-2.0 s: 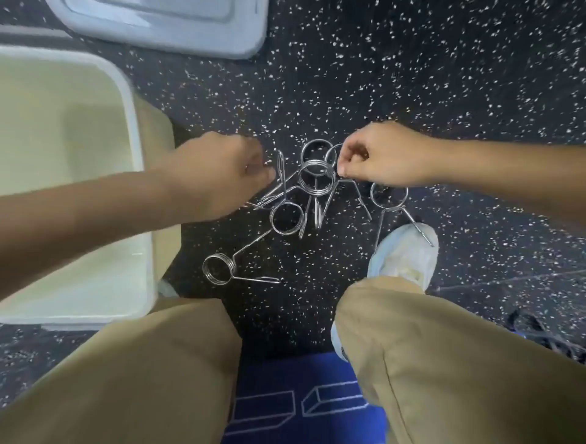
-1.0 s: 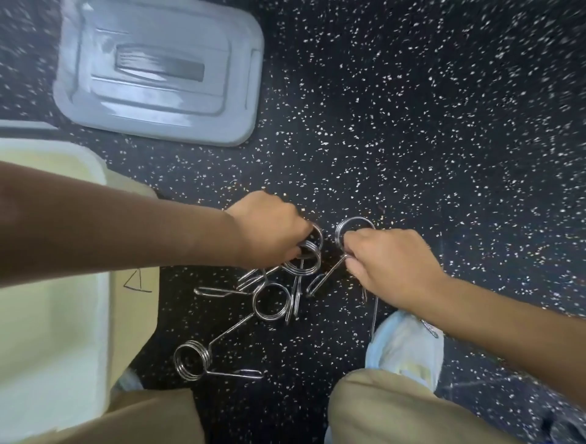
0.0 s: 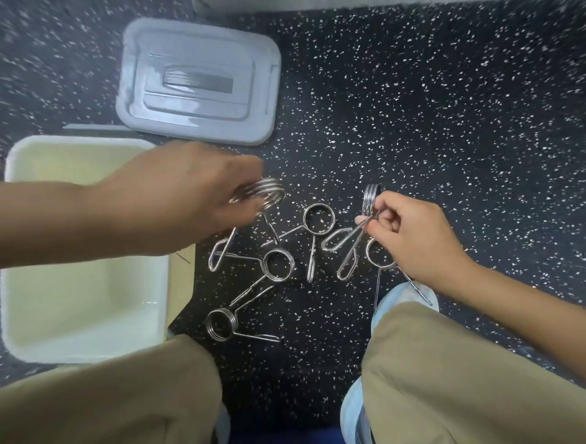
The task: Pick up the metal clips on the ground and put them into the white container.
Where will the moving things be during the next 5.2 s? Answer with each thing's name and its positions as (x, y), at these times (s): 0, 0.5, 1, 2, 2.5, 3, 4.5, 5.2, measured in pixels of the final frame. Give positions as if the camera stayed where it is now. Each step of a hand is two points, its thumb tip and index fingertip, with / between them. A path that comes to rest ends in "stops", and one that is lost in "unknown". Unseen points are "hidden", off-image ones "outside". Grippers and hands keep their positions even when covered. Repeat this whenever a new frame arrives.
metal spring clip: (252, 209) (168, 248) (35, 280) (131, 270) (127, 272) (115, 275) stops
metal spring clip: (360, 224) (338, 226) (252, 208) (115, 205) (84, 210) (111, 210) (133, 208) (133, 208)
left hand: (265, 202)/(235, 197) (130, 235)/(123, 251) outside/(4, 301) (109, 284)/(109, 294) (96, 288)/(112, 288) (38, 293)/(35, 319) (51, 257)/(57, 274) (223, 240)/(209, 255)
right hand: (361, 218)/(379, 225) (335, 221)/(345, 225) (250, 200)/(259, 206) (90, 200)/(112, 209) (69, 233)/(83, 233) (101, 215)/(116, 225) (69, 200)/(107, 215) (303, 203)/(320, 218)

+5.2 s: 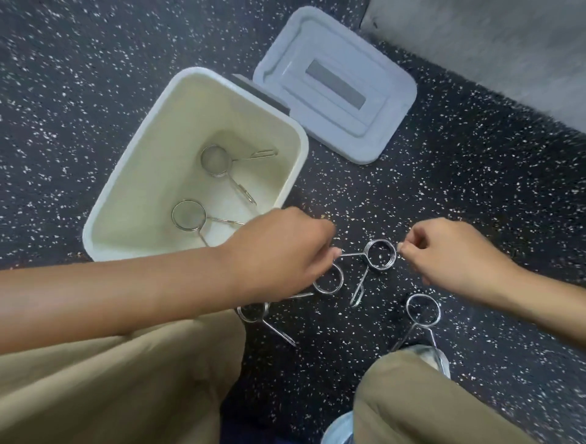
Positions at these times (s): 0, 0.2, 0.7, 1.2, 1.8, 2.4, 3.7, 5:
metal spring clip: (322, 280) (322, 280) (320, 280) (324, 278) (330, 253) (300, 208) (210, 221) (209, 222)
metal spring clip: (370, 262) (370, 262) (367, 260) (388, 264) (391, 247) (374, 213) (330, 182) (222, 157)
left hand: (341, 246)/(313, 250) (335, 255)/(323, 256) (311, 268)/(324, 266) (305, 275)/(315, 276) (317, 253)/(314, 260) (304, 209)/(292, 203) (195, 216)/(194, 216) (208, 210)/(188, 223)
right hand: (401, 241)/(411, 262) (393, 248)/(396, 256) (360, 257)/(371, 253) (392, 257)/(399, 261) (393, 239)/(398, 246) (370, 204)/(382, 216) (320, 182)/(329, 183) (236, 140)/(236, 155)

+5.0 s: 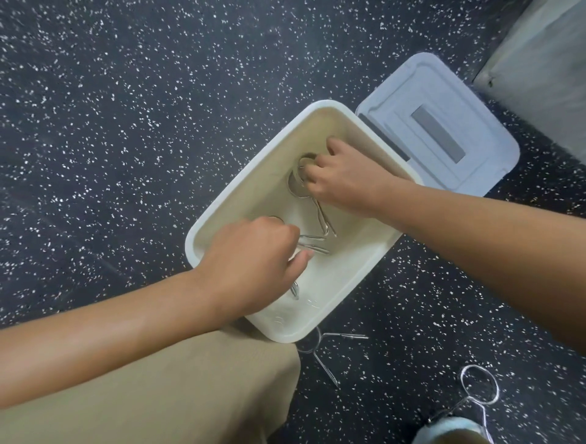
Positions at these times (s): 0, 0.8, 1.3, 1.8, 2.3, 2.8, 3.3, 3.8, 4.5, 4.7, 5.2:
metal spring clip: (319, 342) (319, 342) (319, 342) (319, 342) (327, 346) (342, 352) (425, 334) (421, 315) (293, 236) (290, 242) (289, 239)
metal spring clip: (476, 397) (476, 397) (476, 397) (476, 397) (470, 391) (472, 378) (496, 327) (486, 314) (450, 322) (450, 321) (433, 301)
left hand: (315, 244)/(286, 249) (362, 253)/(328, 258) (423, 303)/(384, 294) (367, 349)/(361, 323) (331, 342)/(331, 318) (337, 338)/(338, 334) (401, 326)/(388, 329) (458, 339)/(371, 310) (248, 233)/(265, 240) (257, 242)/(254, 254) (251, 242)/(259, 254)
right hand: (337, 172)/(330, 184) (359, 190)/(359, 195) (478, 308)/(468, 301) (497, 397)/(490, 392) (494, 429)/(492, 418) (478, 390)/(485, 388) (494, 325)/(499, 328) (473, 303)/(480, 307) (433, 296)/(433, 318) (428, 295)/(429, 327) (433, 288)/(402, 279)

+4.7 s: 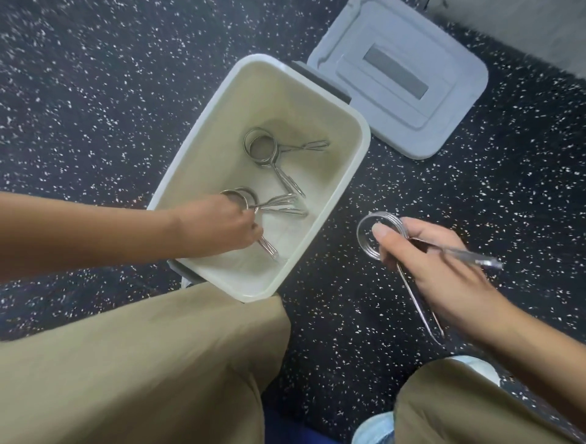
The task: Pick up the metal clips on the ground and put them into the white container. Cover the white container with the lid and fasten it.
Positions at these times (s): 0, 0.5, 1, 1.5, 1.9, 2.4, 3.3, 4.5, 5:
metal spring clip: (403, 252) (376, 233) (373, 185) (272, 142) (272, 147) (275, 180) (275, 180) (280, 197) (255, 173)
gray plastic lid with handle: (396, 72) (396, 72) (396, 72) (396, 72) (396, 72) (396, 72) (396, 72) (403, 45) outside
left hand: (220, 214)/(222, 227) (217, 216)/(229, 228) (222, 209)/(234, 218) (241, 220)/(228, 217) (242, 229)/(224, 226) (243, 226)/(227, 223) (283, 133)/(265, 135) (287, 172)/(286, 171) (254, 152)/(231, 159)
right hand: (377, 230)/(385, 262) (372, 219)/(348, 218) (386, 152)/(363, 174) (269, 115)/(270, 130) (273, 137)/(277, 143) (283, 126)/(287, 144) (401, 63)/(408, 52) (407, 42)/(421, 20) outside

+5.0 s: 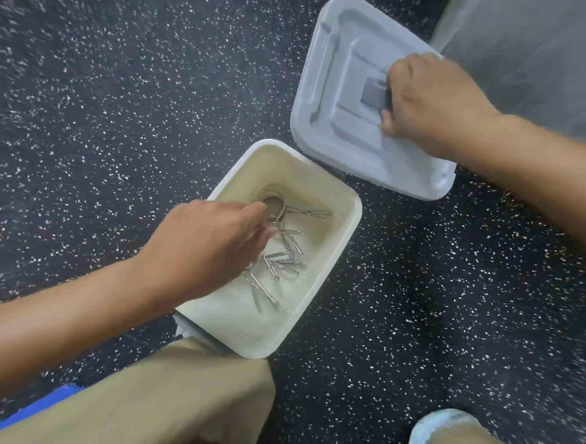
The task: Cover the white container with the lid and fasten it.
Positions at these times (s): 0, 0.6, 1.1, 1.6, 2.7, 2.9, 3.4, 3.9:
gray plastic lid with handle: (385, 99) (262, 225) (244, 240) (256, 247) (263, 244) stops
left hand: (274, 227)/(251, 229) (195, 222)/(176, 241) (192, 267)/(176, 276) (205, 308)/(210, 270) (196, 310)/(235, 284) (199, 308)/(235, 284) (324, 280)/(301, 267) (398, 267)/(369, 261)
right hand: (387, 104)/(405, 80) (261, 200)/(280, 204) (222, 245)/(249, 244) (261, 245)/(265, 236) (311, 163)/(326, 165) (311, 172)/(327, 169) (363, 209)/(363, 201) (393, 234)/(386, 243)

